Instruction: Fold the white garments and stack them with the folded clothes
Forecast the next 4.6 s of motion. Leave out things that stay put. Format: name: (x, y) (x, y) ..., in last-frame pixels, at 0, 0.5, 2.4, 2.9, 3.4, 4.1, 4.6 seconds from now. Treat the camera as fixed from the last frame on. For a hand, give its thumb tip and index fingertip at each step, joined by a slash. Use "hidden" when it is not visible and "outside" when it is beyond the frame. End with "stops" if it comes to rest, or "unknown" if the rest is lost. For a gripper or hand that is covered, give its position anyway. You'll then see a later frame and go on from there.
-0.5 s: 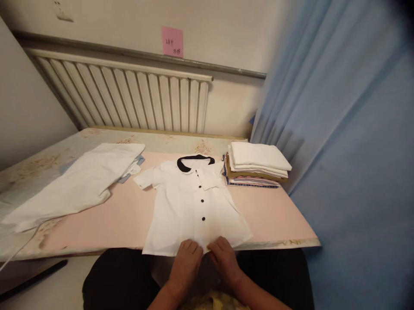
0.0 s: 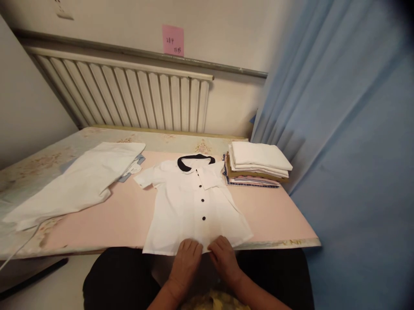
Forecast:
white shirt with black collar: (195, 204) (195, 204) hidden (187, 201) stops
right hand: (212, 249)/(210, 254) (210, 251)/(211, 257) (203, 221)/(194, 211) stops

